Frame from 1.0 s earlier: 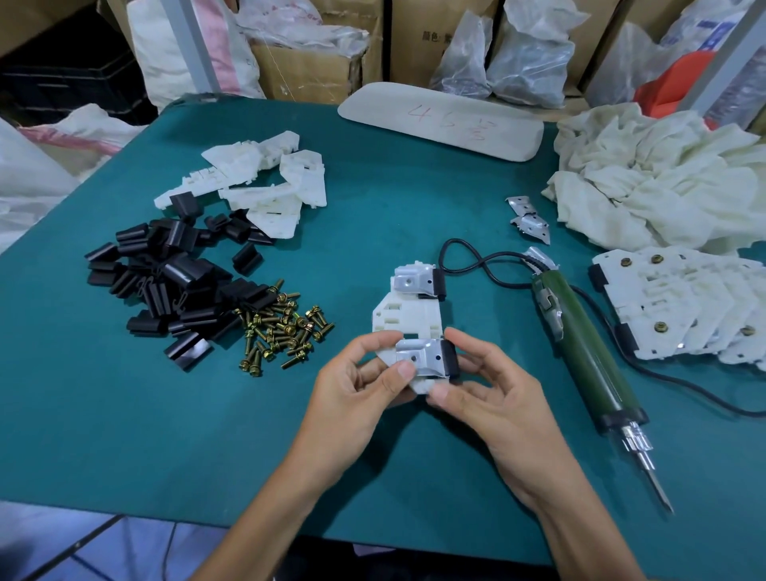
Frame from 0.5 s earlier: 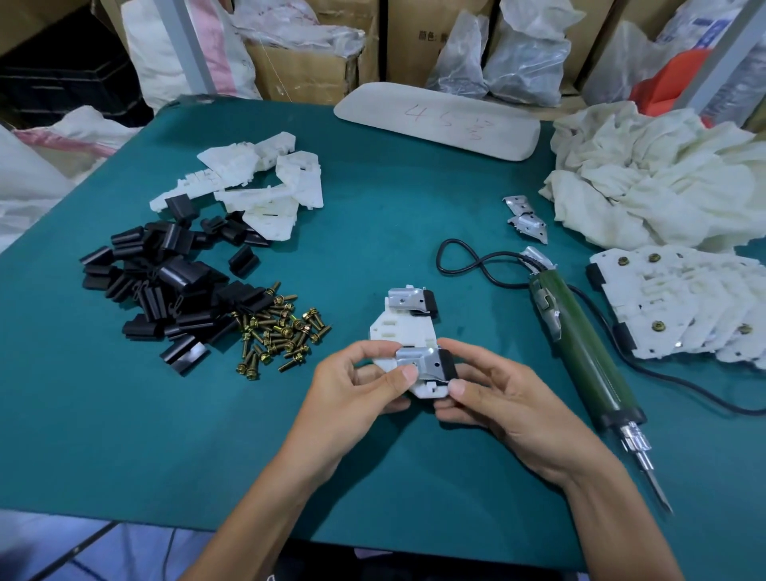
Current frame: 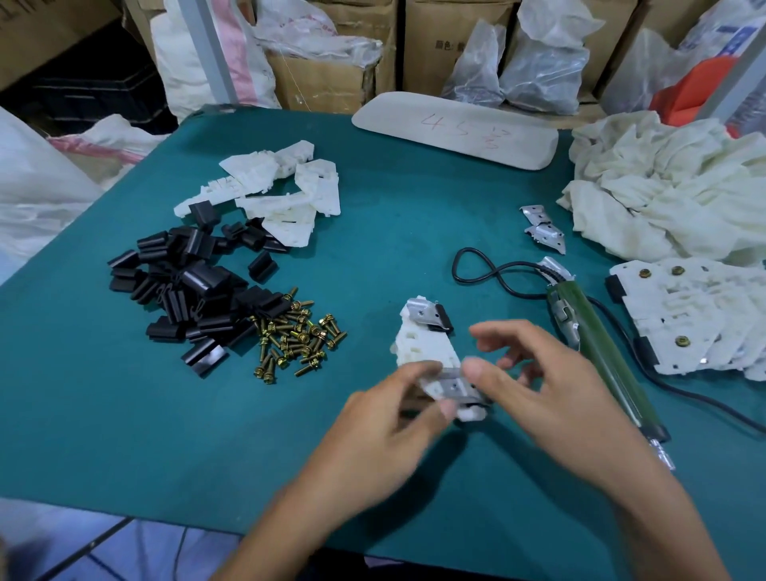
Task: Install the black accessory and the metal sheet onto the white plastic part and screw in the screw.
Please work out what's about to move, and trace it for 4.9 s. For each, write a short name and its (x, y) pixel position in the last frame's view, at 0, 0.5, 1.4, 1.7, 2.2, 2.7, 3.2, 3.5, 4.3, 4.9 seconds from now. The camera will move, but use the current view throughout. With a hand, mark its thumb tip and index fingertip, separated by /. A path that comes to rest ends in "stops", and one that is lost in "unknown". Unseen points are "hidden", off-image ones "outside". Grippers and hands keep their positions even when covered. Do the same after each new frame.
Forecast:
white plastic part with black and metal fittings: (433, 357) (458, 349) (452, 342) (452, 342) (459, 340) (459, 339) (459, 339) (459, 337) (459, 345) (454, 348)
green electric screwdriver: (602, 357) (602, 357) (602, 357) (602, 357) (602, 357) (602, 357) (602, 357) (602, 357) (676, 350) (717, 238)
brass screw: hidden hidden hidden (495, 319) (500, 339) (499, 336) (498, 336) (496, 337) (491, 341) (491, 341)
left hand: (456, 402)/(448, 375) (373, 332)/(373, 331) (407, 307)/(409, 282) (411, 312)/(416, 295) (414, 323)/(425, 315) (417, 327)/(427, 298) (423, 328)/(427, 293) (420, 331)/(428, 291) (467, 378)/(458, 311) (469, 382)/(446, 300)
right hand: (467, 366)/(467, 337) (443, 328)/(452, 335) (409, 290)/(407, 282) (496, 329)/(494, 313) (513, 336)/(495, 328) (495, 338)/(512, 345) (501, 336)/(509, 342) (485, 334)/(507, 335) (626, 322)/(575, 325) (699, 202)/(633, 233)

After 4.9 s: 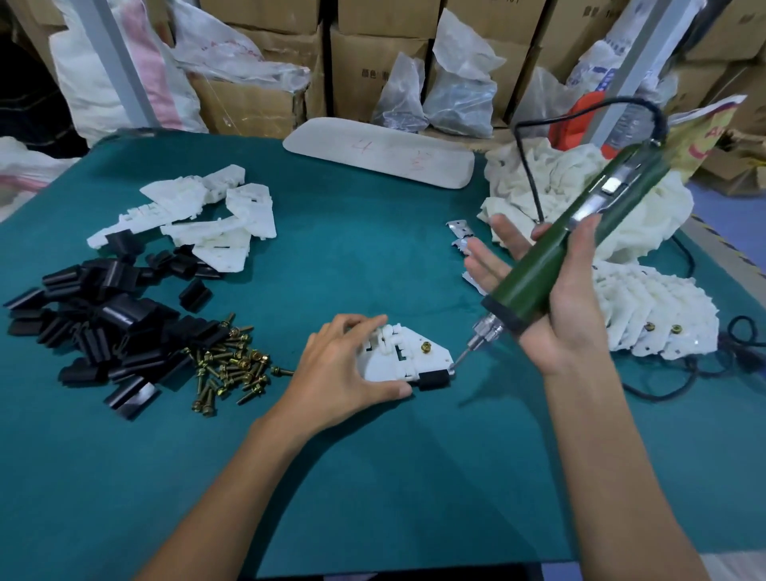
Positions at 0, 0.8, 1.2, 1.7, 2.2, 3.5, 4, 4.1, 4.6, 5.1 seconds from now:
white plastic part with black and metal fittings: (395, 357) (394, 357) (395, 357) (394, 356) (367, 359) (384, 361) (383, 361) (384, 361) (352, 315) (431, 317)
green electric screwdriver: (563, 246) (502, 210) (492, 213) (486, 211) (542, 198) (479, 212) (477, 210) (482, 208) (458, 299) (417, 399)
brass screw: (426, 347) (426, 350) (427, 350) (425, 350) (369, 316) hidden hidden hidden hidden (423, 376)
brass screw: hidden hidden hidden hidden (353, 386) (411, 346) (409, 347) (411, 348) (378, 293) (437, 266)
left hand: (411, 387)/(384, 312) (411, 387)/(388, 316) (412, 386)/(390, 318) (413, 383)/(388, 316) (395, 344)/(346, 322) (408, 389)/(383, 327) (407, 389)/(384, 331) (406, 391)/(386, 330) (374, 334)/(352, 300) (398, 303)/(414, 290)
right hand: (573, 215)/(529, 242) (448, 216)/(452, 242) (437, 228)/(444, 246) (434, 208)/(447, 236) (560, 185)/(501, 209) (425, 223)/(434, 244) (430, 219)/(440, 238) (434, 209)/(446, 234) (429, 294)/(444, 294) (428, 299)/(444, 270)

